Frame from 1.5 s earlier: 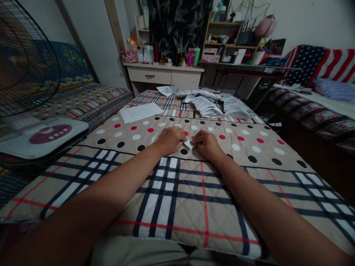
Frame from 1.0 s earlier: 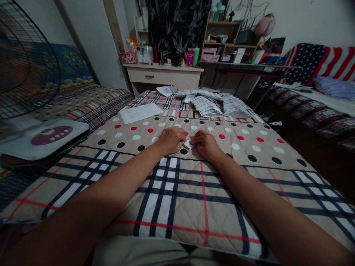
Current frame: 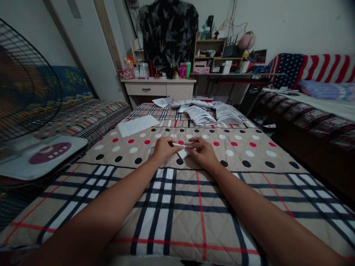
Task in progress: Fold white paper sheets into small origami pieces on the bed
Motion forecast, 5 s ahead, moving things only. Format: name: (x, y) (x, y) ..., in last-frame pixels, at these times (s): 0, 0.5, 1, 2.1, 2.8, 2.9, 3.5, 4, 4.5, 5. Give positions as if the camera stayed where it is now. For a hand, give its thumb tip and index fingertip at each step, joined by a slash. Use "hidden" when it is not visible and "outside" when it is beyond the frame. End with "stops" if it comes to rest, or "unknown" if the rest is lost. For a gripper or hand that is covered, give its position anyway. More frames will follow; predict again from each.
small folded white paper: (181, 146) (181, 143) (180, 144) (184, 138) (192, 157) (193, 156) (187, 142) (189, 147) (192, 146) (186, 141)
left hand: (184, 147)/(178, 146) (187, 144)/(178, 144) (189, 144)/(183, 145) (185, 143)/(182, 150) (189, 158)/(184, 164) (189, 155)/(184, 163) (182, 141)/(181, 149) (185, 144)/(181, 153) (189, 155)/(194, 147) (189, 148)/(179, 148)
right hand: (191, 150)/(187, 148) (189, 144)/(189, 145) (189, 144)/(189, 147) (187, 141)/(189, 142) (189, 140)/(195, 151) (191, 138)/(196, 150) (190, 140)/(193, 148) (187, 148)/(186, 147) (192, 148)/(191, 148) (191, 140)/(192, 152)

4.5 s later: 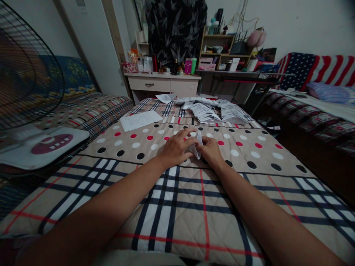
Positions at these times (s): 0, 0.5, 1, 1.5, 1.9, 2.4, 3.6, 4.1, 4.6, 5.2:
small folded white paper: (196, 144) (190, 138) (189, 139) (190, 139) (189, 141) (188, 145) (191, 142) (188, 139) (180, 146) (188, 140)
left hand: (192, 153)/(199, 144) (193, 145)/(183, 145) (191, 144)/(185, 142) (189, 137)/(186, 137) (190, 138)/(186, 139) (191, 140)/(186, 140) (190, 138)/(188, 144) (193, 139)/(186, 141) (178, 126)/(177, 140) (188, 137)/(189, 139)
right hand: (196, 146)/(194, 145) (195, 137)/(196, 150) (191, 141)/(192, 142) (189, 144)/(193, 135) (189, 143)/(194, 144) (189, 143)/(195, 143) (192, 140)/(194, 143) (188, 142)/(191, 150) (181, 146)/(187, 156) (189, 141)/(190, 137)

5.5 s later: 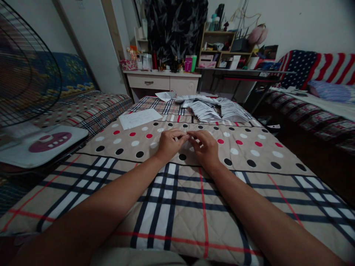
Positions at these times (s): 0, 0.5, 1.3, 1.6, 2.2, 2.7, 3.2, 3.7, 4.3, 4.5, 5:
left hand: (190, 136)/(190, 139) (188, 137)/(189, 139) (186, 136)/(186, 138) (189, 142)/(190, 140) (178, 141)/(181, 143) (180, 147)/(177, 143) (183, 149)/(180, 140) (185, 145)/(186, 133) (183, 142)/(185, 136) (183, 145)/(183, 141) (182, 147)/(183, 145)
right hand: (191, 139)/(186, 135) (192, 140)/(189, 138) (201, 136)/(198, 132) (198, 138)/(194, 135) (196, 144)/(191, 142) (193, 147)/(193, 145) (192, 148)/(191, 148) (191, 145)/(196, 147) (194, 143)/(200, 145) (194, 144)/(199, 146) (192, 148)/(193, 145)

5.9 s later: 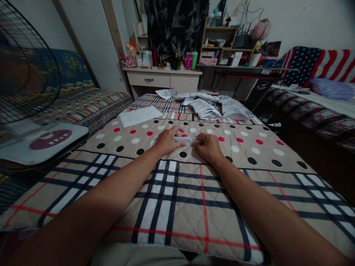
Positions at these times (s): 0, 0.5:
left hand: (185, 144)/(184, 134) (187, 145)/(183, 145)

